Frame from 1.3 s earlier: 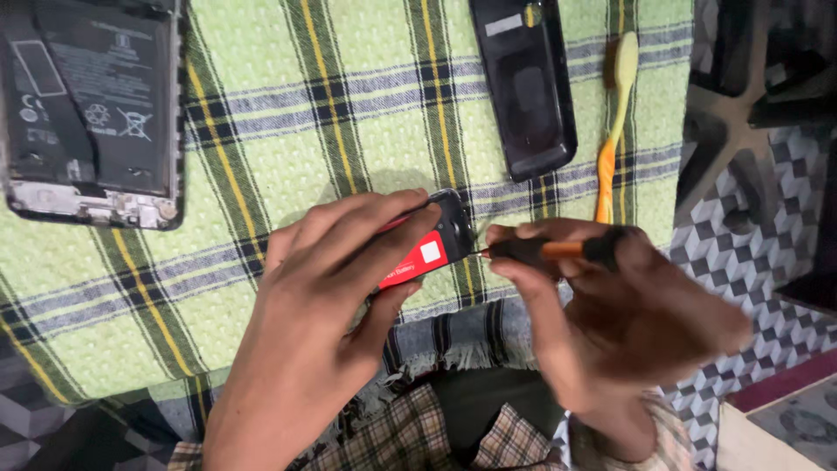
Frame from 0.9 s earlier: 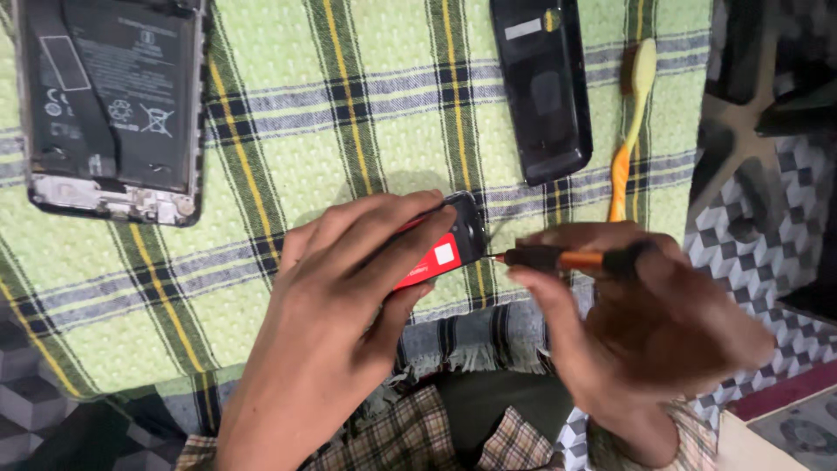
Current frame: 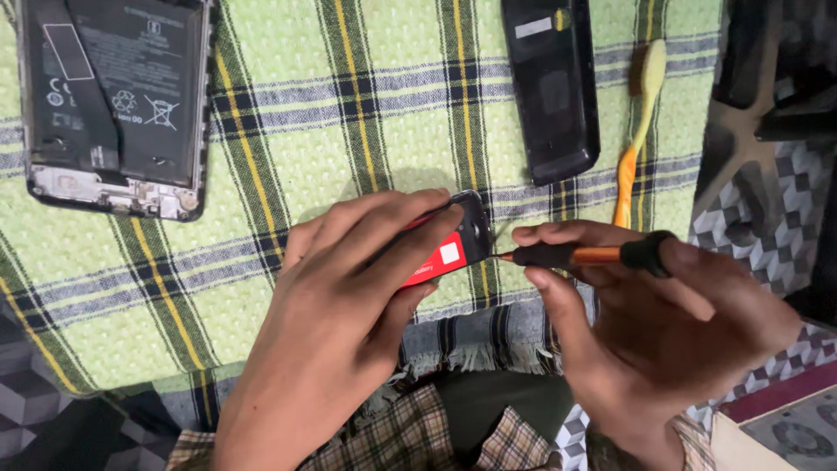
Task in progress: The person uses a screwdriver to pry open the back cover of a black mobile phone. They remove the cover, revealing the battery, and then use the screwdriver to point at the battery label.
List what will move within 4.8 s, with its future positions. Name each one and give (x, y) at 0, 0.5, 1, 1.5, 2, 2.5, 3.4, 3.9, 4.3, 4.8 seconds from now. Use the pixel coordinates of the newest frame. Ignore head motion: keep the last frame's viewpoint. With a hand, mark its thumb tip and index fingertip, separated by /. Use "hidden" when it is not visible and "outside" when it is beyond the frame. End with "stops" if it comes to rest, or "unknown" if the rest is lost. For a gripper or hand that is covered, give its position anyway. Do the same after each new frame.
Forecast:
small black keypad phone with red battery: (420, 249) (415, 249) (418, 249) (417, 248) (413, 253) (414, 250) (415, 249) (416, 248) (411, 256) (378, 217)
black and orange screwdriver: (586, 255) (585, 259) (592, 261) (577, 261) (575, 261) (615, 249) (573, 262) (581, 270) (637, 261) (700, 249)
left hand: (418, 300)/(453, 217) (419, 300)/(448, 215) (420, 301)/(452, 217) (416, 301)/(446, 217) (415, 301)/(446, 218) (419, 299)/(446, 218) (419, 298)/(446, 217) (413, 299)/(441, 213) (403, 292)/(393, 225) (408, 265)/(406, 257)
right hand: (530, 267)/(652, 242) (635, 272)/(562, 271) (660, 258)/(562, 263) (581, 251)/(573, 194) (547, 272)/(637, 250) (564, 256)/(701, 234) (520, 282)/(630, 242) (622, 261)/(587, 213) (580, 262)/(702, 239) (618, 255)/(792, 240)

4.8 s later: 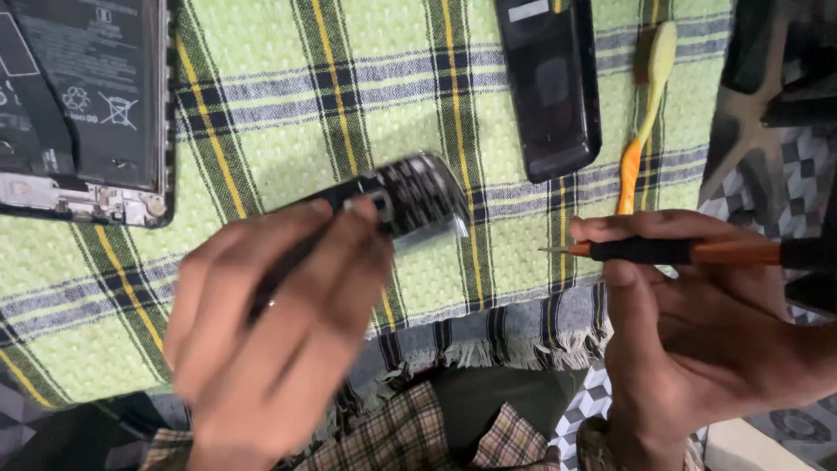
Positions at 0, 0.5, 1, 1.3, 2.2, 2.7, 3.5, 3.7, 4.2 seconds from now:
small black keypad phone with red battery: (360, 220) (291, 218) (351, 220) (365, 209) (392, 213) (395, 213) (391, 216) stops
black and orange screwdriver: (696, 251) (526, 218) (639, 144) (671, 211) (596, 302) (570, 311) (560, 306) (529, 311) (540, 280)
left hand: (392, 269)/(389, 262) (307, 256)/(239, 190) (394, 284)/(365, 193) (383, 298)/(425, 223) (443, 321)/(441, 245) (445, 327)/(444, 250) (444, 323)/(441, 252) stops
right hand: (612, 256)/(793, 243) (482, 200)/(568, 130) (556, 119)/(630, 67) (652, 218)/(654, 185) (537, 298)/(685, 323) (652, 321)/(534, 279) (502, 293)/(610, 267) (495, 293)/(548, 273) (535, 318)/(623, 251)

